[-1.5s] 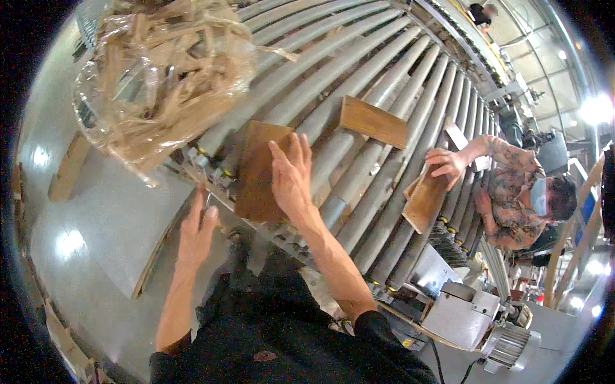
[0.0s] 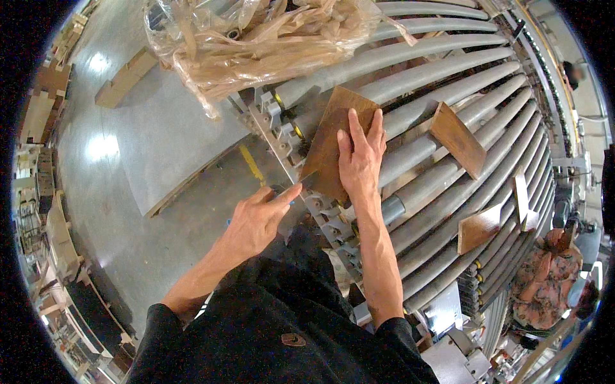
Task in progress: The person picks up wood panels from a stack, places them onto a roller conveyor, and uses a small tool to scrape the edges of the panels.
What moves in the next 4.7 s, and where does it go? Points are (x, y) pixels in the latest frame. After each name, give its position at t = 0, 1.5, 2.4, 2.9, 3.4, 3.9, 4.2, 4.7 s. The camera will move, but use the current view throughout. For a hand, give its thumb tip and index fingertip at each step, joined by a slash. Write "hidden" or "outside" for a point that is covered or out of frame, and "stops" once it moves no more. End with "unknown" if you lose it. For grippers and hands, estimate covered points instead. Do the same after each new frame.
blue-handled metal scraper: (286, 191) (297, 171) (310, 149) (299, 159) (289, 119) (283, 139) (276, 146) (276, 154)
brown wood panel: (338, 144) (335, 140) (334, 142) (338, 144) (337, 147) (336, 151) (336, 154) (334, 157)
left hand: (286, 208)/(299, 184) (287, 194)/(304, 175) (301, 167)/(315, 147) (297, 176)/(318, 153) (289, 128)/(299, 94) (290, 145)/(316, 117) (289, 153)/(309, 126) (292, 170)/(316, 143)

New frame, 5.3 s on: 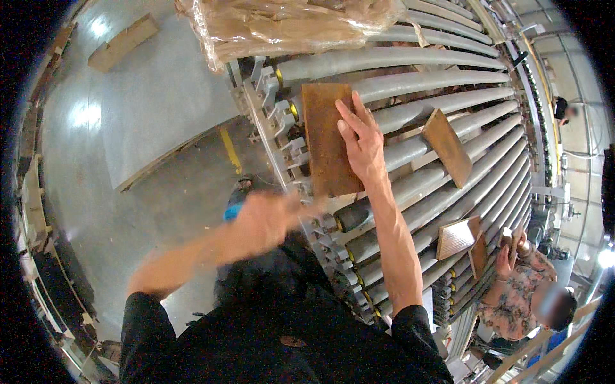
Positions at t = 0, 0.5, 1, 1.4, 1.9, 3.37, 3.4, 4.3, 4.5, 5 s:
blue-handled metal scraper: (240, 209) (246, 216) (252, 224) (256, 228) (283, 177) (304, 168) (318, 164) (315, 219) (336, 227) (322, 241)
brown wood panel: (332, 140) (334, 139) (337, 141) (329, 145) (330, 145) (346, 144) stops
brown wood panel: (447, 147) (447, 147) (447, 147) (447, 147) (447, 147) (451, 193) (453, 203) (328, 282) (311, 292) (338, 281)
left hand: (290, 215)/(323, 203) (279, 112)/(301, 88) (311, 237)/(335, 234) (306, 230)/(330, 223) (309, 181)/(304, 183) (333, 200)/(326, 187) (348, 192)/(340, 175) (312, 256)/(308, 245) (336, 265)/(331, 247) (320, 277)/(313, 257)
right hand: (341, 123)/(340, 103) (341, 124)/(339, 103) (344, 124)/(341, 103) (343, 123)/(340, 103) (340, 124)/(340, 103) (451, 191)/(453, 186) (453, 199)/(455, 194) (376, 258)/(372, 245) (357, 259)/(354, 246) (388, 250)/(381, 244)

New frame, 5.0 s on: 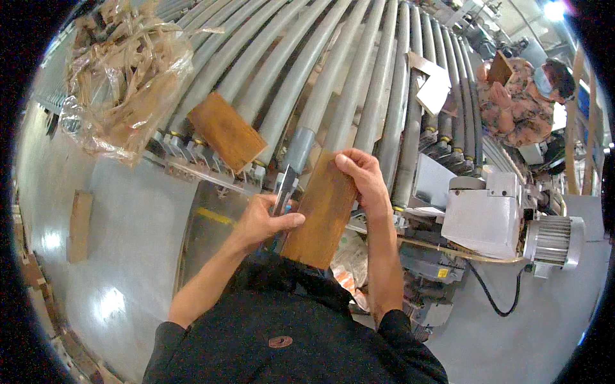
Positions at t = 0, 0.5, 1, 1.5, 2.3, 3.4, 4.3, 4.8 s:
blue-handled metal scraper: (283, 195) (276, 198) (288, 182) (212, 179) (205, 160) (192, 143) (184, 103) (89, 45)
brown wood panel: (320, 209) (335, 178) (328, 167) (242, 152) (224, 138) (224, 125) stops
left hand: (305, 218)/(294, 213) (303, 210)/(297, 204) (318, 196)/(310, 191) (232, 176)/(228, 170) (222, 161)/(224, 164) (213, 151)/(206, 159) (193, 148)/(177, 127) (82, 105)/(76, 96)
right hand: (339, 157)/(334, 159) (364, 137)/(355, 132) (340, 155)/(329, 150) (256, 127)/(252, 115) (253, 122)/(251, 122) (257, 125)/(259, 111) (222, 183)/(210, 150) (288, 145)/(295, 124)

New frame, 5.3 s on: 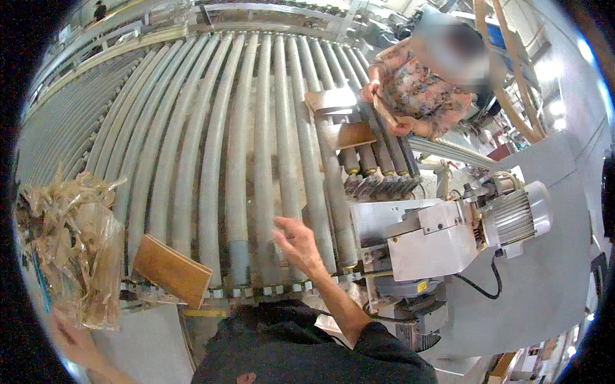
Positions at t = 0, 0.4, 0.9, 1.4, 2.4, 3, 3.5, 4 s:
brown wood panel: (172, 272) (172, 272) (167, 274) (178, 250) (217, 269) (226, 272) (210, 254) (203, 197)
right hand: (272, 234)/(275, 221) (196, 260)/(199, 236) (184, 284)/(189, 268) (198, 230)/(188, 230) (211, 239)/(214, 230) (237, 204)/(235, 208) (314, 130)/(314, 128) (221, 191)/(213, 167)

